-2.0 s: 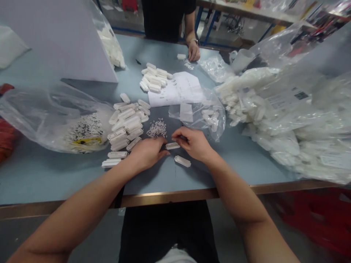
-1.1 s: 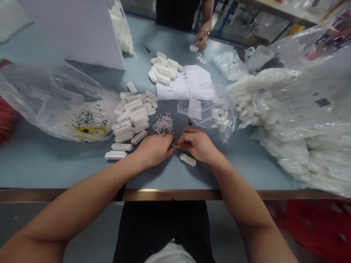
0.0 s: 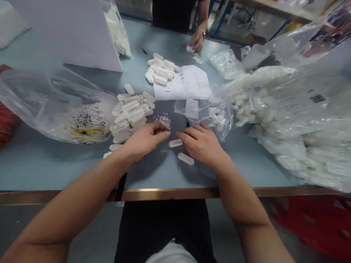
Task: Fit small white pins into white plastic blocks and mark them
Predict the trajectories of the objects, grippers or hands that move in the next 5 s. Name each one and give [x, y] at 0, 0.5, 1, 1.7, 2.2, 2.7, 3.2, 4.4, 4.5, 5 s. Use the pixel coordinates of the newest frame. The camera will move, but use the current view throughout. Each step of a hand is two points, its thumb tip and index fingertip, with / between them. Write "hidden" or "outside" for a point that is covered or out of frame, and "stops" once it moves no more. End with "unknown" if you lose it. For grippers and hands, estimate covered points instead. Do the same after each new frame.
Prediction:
left hand: [168, 135]/[167, 135] [165, 133]/[167, 130] [171, 130]/[170, 143] [171, 137]/[167, 141] [174, 136]/[170, 140] [174, 136]/[170, 139] [172, 140]/[169, 139] [172, 147]/[169, 143] stops
right hand: [185, 138]/[177, 138] [183, 135]/[175, 135] [171, 139]/[169, 141] [182, 137]/[178, 138] [180, 134]/[176, 135] [178, 136]/[174, 135] [180, 139]/[177, 142] [177, 144]/[178, 147] [178, 145]/[179, 148] [180, 147]/[179, 150]

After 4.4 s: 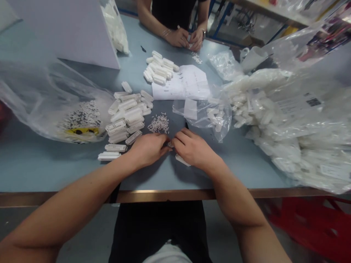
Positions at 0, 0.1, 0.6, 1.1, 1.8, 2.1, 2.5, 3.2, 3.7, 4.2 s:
left hand: [169, 147]/[166, 143] [169, 147]/[167, 143] [169, 147]/[168, 142] [165, 131]/[166, 129] [172, 131]/[166, 134] [172, 132]/[169, 140] [171, 132]/[168, 139] [168, 148]/[165, 142] [169, 148]/[165, 143] [165, 142]/[165, 134]
right hand: [175, 144]/[176, 148] [176, 146]/[177, 149] [178, 148]/[177, 150] [185, 135]/[178, 135] [177, 136]/[173, 136] [176, 137]/[172, 137] [178, 137]/[174, 138] [177, 144]/[177, 148] [180, 145]/[176, 145] [186, 134]/[178, 132]

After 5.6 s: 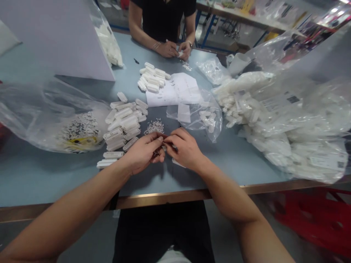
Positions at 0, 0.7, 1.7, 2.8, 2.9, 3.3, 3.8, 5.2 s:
left hand: [165, 139]/[166, 142] [168, 153]/[161, 143] [166, 152]/[160, 146] [165, 152]/[160, 146] [166, 152]/[161, 146] [166, 150]/[161, 143] [155, 139]/[159, 133] [164, 138]/[166, 136]
right hand: [166, 143]/[164, 144] [177, 144]/[176, 147] [175, 147]/[176, 150] [176, 147]/[174, 150] [178, 145]/[173, 145] [176, 148]/[174, 148] [180, 137]/[173, 134] [176, 141]/[173, 141]

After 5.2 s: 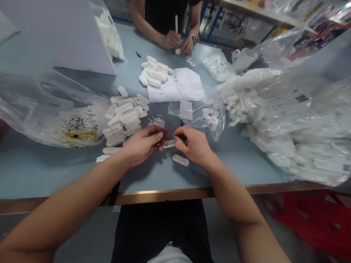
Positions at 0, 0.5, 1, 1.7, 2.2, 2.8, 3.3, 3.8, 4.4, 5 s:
left hand: [165, 135]/[167, 133] [170, 137]/[171, 141] [164, 137]/[162, 138] [167, 147]/[163, 142] [167, 147]/[165, 142] [157, 133]/[162, 128] [161, 140]/[165, 127] [159, 147]/[167, 129] [158, 139]/[162, 125] [157, 129]/[166, 121]
right hand: [177, 139]/[174, 139] [175, 138]/[171, 138] [178, 139]/[175, 141] [176, 143]/[176, 146] [180, 143]/[175, 144] [181, 138]/[174, 135] [163, 142]/[162, 141] [163, 143]/[163, 142] [174, 136]/[171, 138] [174, 136]/[172, 137]

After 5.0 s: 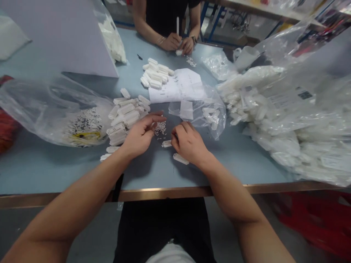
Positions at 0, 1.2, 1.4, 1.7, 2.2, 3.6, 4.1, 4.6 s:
left hand: [157, 129]/[166, 121] [157, 127]/[160, 127] [160, 126]/[157, 126] [158, 125]/[156, 127] [153, 127]/[156, 124] [170, 135]/[167, 135] [170, 133]/[166, 139] [162, 132]/[162, 135]

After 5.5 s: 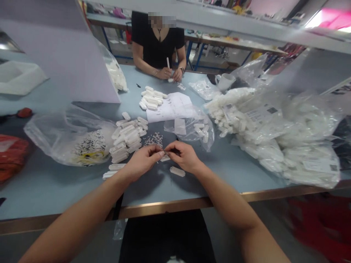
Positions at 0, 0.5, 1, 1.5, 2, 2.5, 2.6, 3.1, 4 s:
left hand: [165, 152]/[162, 156] [166, 153]/[161, 156] [165, 154]/[164, 157] [164, 161]/[162, 155] [165, 161]/[162, 156] [165, 157]/[162, 154] [164, 151]/[162, 152] [157, 156]/[160, 147] [161, 152]/[163, 148]
right hand: [168, 153]/[165, 152] [167, 154]/[165, 153] [171, 152]/[167, 153] [175, 155]/[173, 158] [175, 156]/[174, 158] [177, 156]/[173, 156] [178, 152]/[172, 151] [173, 152]/[167, 149] [160, 158]/[163, 160]

